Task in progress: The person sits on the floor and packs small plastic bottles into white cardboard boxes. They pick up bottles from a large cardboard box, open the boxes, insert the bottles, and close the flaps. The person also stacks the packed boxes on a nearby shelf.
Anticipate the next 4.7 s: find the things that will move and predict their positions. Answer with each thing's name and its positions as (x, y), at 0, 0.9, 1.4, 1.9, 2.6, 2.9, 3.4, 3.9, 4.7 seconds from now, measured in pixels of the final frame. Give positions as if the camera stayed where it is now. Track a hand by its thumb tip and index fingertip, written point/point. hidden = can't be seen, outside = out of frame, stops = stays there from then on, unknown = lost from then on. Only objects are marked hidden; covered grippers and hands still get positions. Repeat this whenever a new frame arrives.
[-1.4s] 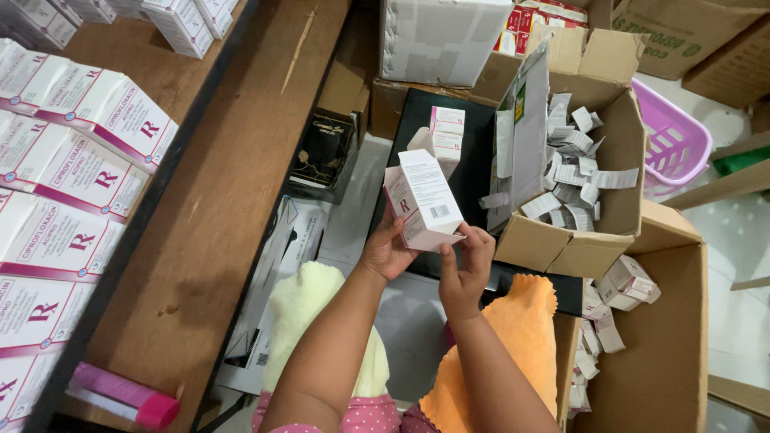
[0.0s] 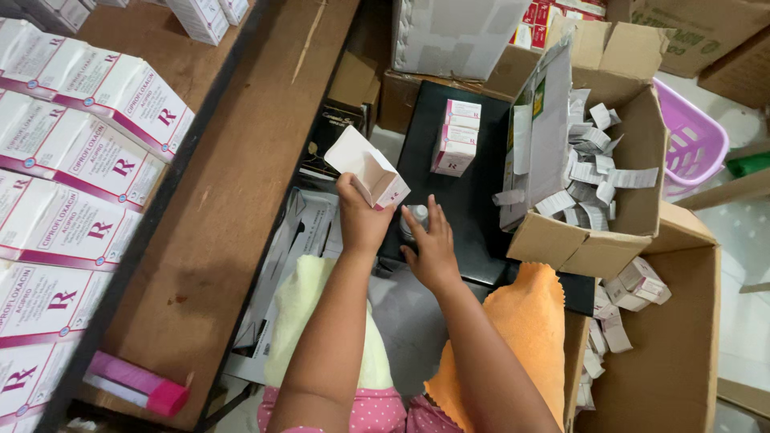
white and pink medicine carton: (373, 176) (436, 190) (433, 182) stops
small clear plastic bottle: (415, 220) (415, 220) (415, 220) (415, 220) (458, 220) (462, 234) (486, 242) (487, 243) (483, 233)
folded white paper leaflet: hidden hidden hidden (630, 218) (474, 220) (479, 242) (523, 229) (522, 243) hidden
left hand: (393, 205)/(352, 174) (412, 217)/(406, 177) (460, 251)/(461, 237) (462, 263)/(461, 240) (472, 272)/(457, 227) (470, 253)/(459, 216) (475, 262)/(482, 225) (477, 261)/(485, 228) (484, 272)/(458, 214)
right hand: (405, 249)/(407, 206) (567, 188)/(592, 176) (564, 204)/(562, 197) (634, 224)/(642, 230) (467, 222)/(478, 213) (477, 240)/(479, 233) (530, 229)/(537, 209) (519, 248)/(514, 227) (499, 242)/(502, 220)

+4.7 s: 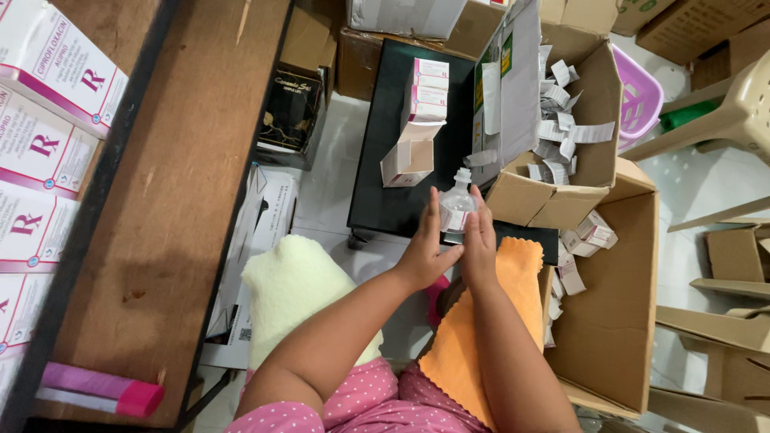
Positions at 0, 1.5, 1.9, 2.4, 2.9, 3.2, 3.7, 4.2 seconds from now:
small clear plastic bottle: (456, 207) (427, 142) (428, 143) (424, 154) (420, 166) hidden hidden hidden
left hand: (458, 246)/(428, 188) (406, 190)/(400, 152) (417, 193)/(408, 156) (413, 193)/(404, 153) (413, 185)/(395, 149) (415, 195)/(416, 174) (415, 191)/(410, 177) (409, 190)/(402, 158)
right hand: (471, 214)/(473, 191) (423, 159)/(453, 137) (418, 158)/(460, 134) (419, 166)/(448, 145) (431, 182)/(456, 161) (437, 168)/(451, 151) (432, 180)/(434, 169) (426, 183)/(428, 171)

